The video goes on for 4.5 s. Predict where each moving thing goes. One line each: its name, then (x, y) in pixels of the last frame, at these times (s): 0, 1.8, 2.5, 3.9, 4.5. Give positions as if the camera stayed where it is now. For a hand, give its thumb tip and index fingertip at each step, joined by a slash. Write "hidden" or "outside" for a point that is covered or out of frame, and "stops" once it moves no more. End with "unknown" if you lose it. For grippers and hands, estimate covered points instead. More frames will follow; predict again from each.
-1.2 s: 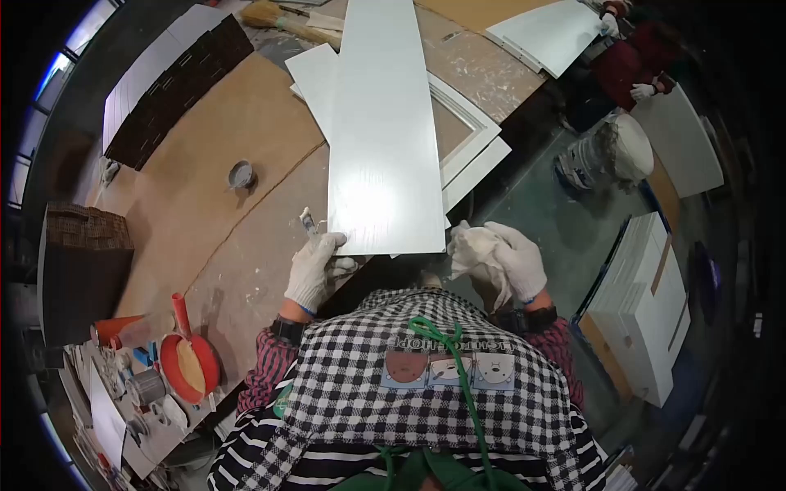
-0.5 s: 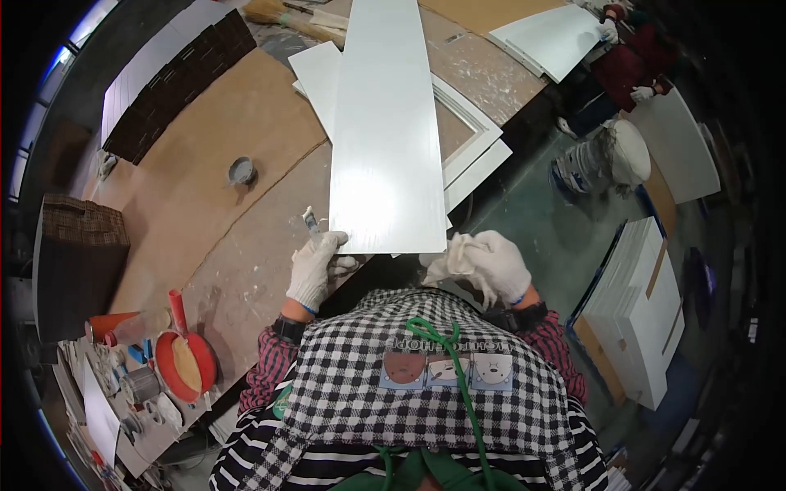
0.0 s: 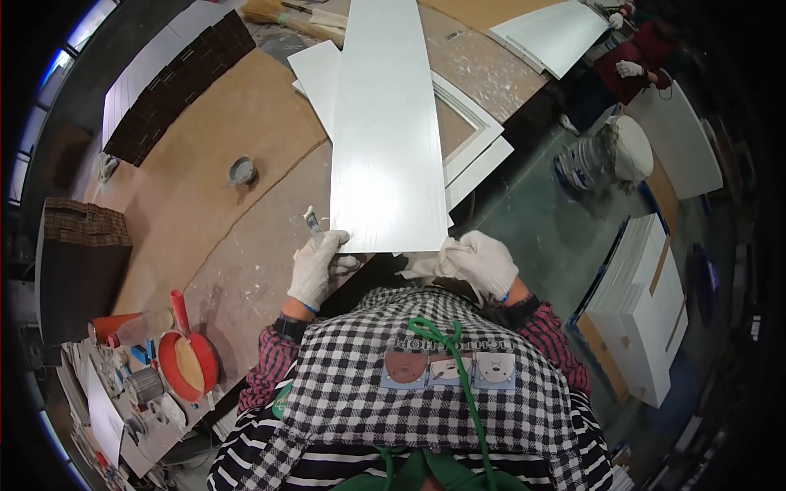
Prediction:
long white panel: (387, 120) (391, 118) (388, 118) (383, 103) (383, 103)
off-white rag: (445, 264) (444, 265) (434, 272) (438, 62) (453, 64)
metal scraper blade with putty: (312, 221) (312, 219) (311, 222) (282, 242) (447, 228)
left hand: (333, 234)/(343, 237) (338, 234)/(344, 236) (333, 235)/(343, 238) (302, 254)/(314, 254) (424, 268)/(432, 273)
right hand: (450, 251)/(461, 253) (446, 238)/(453, 252) (444, 247)/(456, 263) (476, 72)/(471, 55) (430, 244)/(414, 249)

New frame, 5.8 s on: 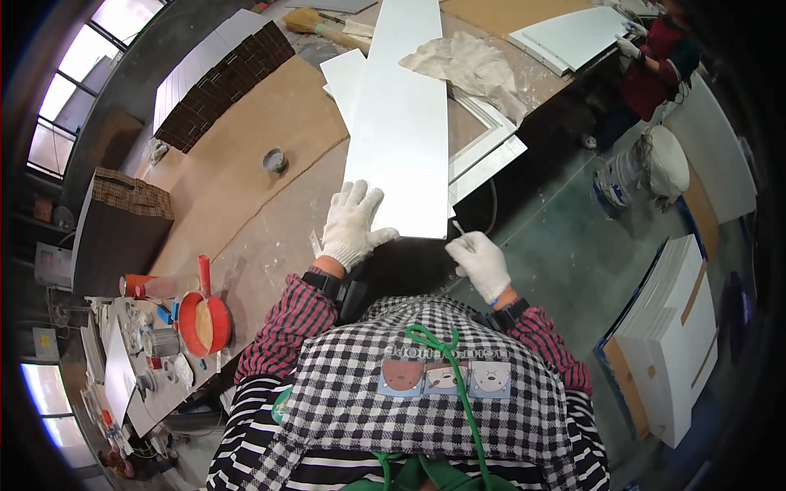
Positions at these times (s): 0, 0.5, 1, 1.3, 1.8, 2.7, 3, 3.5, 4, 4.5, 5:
metal scraper blade with putty: (458, 228) (448, 225) (440, 235) (439, 234) (441, 236) (453, 239) (447, 237) (461, 211) (473, 235) (462, 243) (460, 248)
right hand: (450, 242)/(454, 246) (453, 231)/(455, 238) (453, 240)/(457, 241) (454, 243)/(456, 242) (452, 245)/(454, 247) (456, 253)/(456, 256) (451, 252)/(452, 252) (445, 227)/(454, 232) (476, 244)/(473, 237) (468, 257)/(468, 235) (468, 259)/(467, 237)

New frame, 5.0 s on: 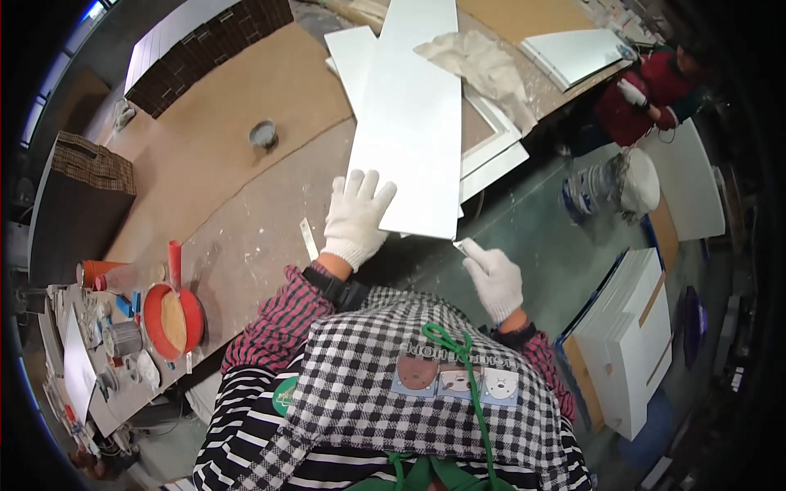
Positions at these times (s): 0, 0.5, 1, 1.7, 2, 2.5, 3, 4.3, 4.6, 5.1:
right hand: (469, 258)/(468, 236) (469, 259)/(467, 236) (467, 257)/(464, 236) (468, 261)/(462, 246) (468, 255)/(463, 236) (471, 249)/(466, 233) (468, 255)/(464, 238) (468, 245)/(460, 234) (470, 258)/(462, 252) (468, 250)/(465, 233)

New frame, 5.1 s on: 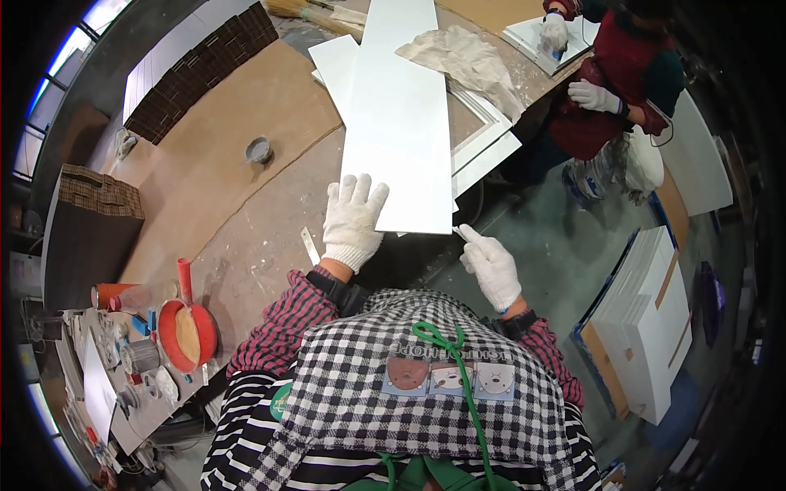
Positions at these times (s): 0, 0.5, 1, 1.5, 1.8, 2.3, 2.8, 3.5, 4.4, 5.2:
right hand: (468, 247)/(464, 230) (469, 257)/(465, 237) (466, 256)/(461, 237) (465, 249)/(460, 233) (470, 254)/(464, 237) (469, 257)/(464, 238) (468, 257)/(462, 237) (461, 224)/(455, 211) (458, 232)/(452, 221) (456, 228)/(451, 215)

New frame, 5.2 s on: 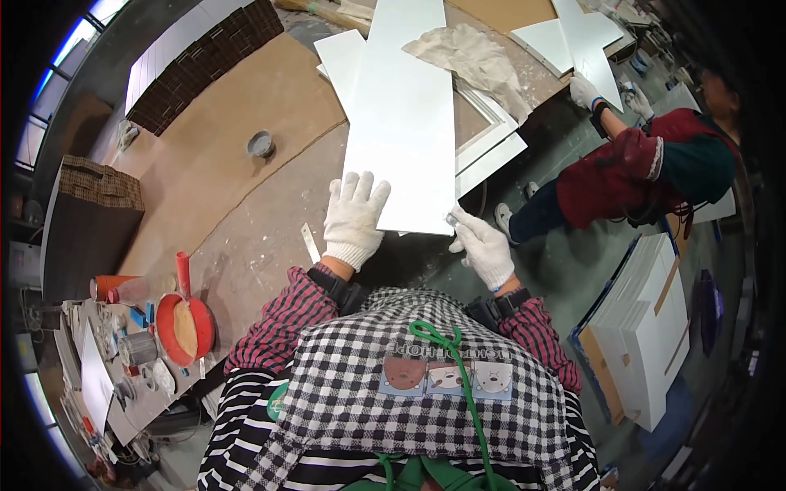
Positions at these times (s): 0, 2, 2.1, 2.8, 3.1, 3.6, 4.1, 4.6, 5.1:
metal scraper blade with putty: (451, 220) (449, 223) (449, 223) (476, 226) (479, 231) (478, 221) (464, 222) (471, 241) (473, 247)
left hand: (371, 219)/(383, 188) (371, 220)/(384, 188) (371, 220)/(384, 188) (371, 218)/(383, 189) (402, 241)/(410, 202) (410, 229)/(409, 194) (407, 234)/(404, 190) (408, 234)/(405, 189) (433, 252)/(447, 228)
right hand: (458, 228)/(453, 214) (454, 228)/(450, 216) (454, 229)/(451, 216) (475, 237)/(482, 215) (472, 244)/(474, 236) (463, 235)/(465, 243) (462, 231)/(451, 236) (473, 248)/(469, 249) (477, 263)/(474, 246)

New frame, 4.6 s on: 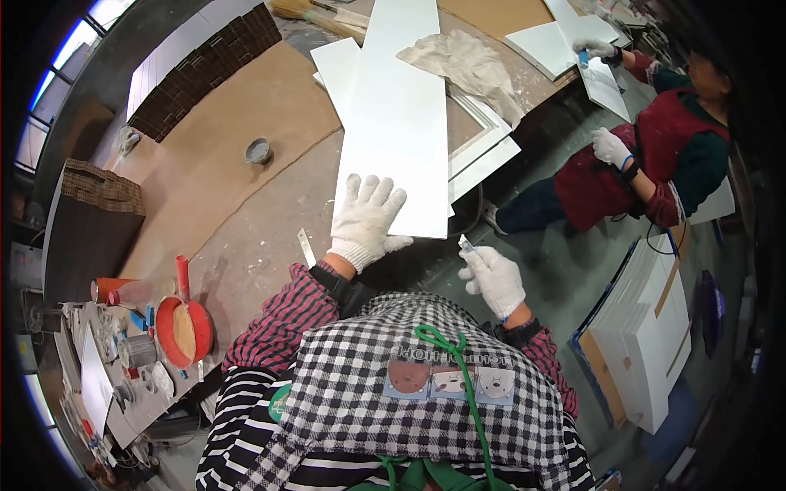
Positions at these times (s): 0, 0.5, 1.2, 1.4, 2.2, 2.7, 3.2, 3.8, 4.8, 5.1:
metal scraper blade with putty: (465, 245) (468, 251) (472, 234) (382, 225) (254, 306) (300, 266) (278, 245) (381, 178) stops
thin metal scraper blade: (306, 248) (306, 248) (306, 248) (306, 248) (302, 262) (327, 250) (384, 288) (451, 227) (443, 230) (453, 241)
left hand: (403, 239)/(399, 194) (428, 256)/(441, 232) (413, 267)/(418, 265) (413, 266)/(427, 240) (278, 299)/(285, 292) (321, 268)/(328, 258) (303, 242)/(315, 234) (399, 184)/(404, 180) stops
right hand: (468, 252)/(464, 254) (472, 267)/(469, 250) (480, 245)/(469, 246) (395, 233)/(384, 226) (319, 265)/(311, 261) (339, 264)/(336, 252) (396, 286)/(387, 280) (461, 232)/(455, 219) (453, 237)/(448, 225) (462, 248)/(456, 235)

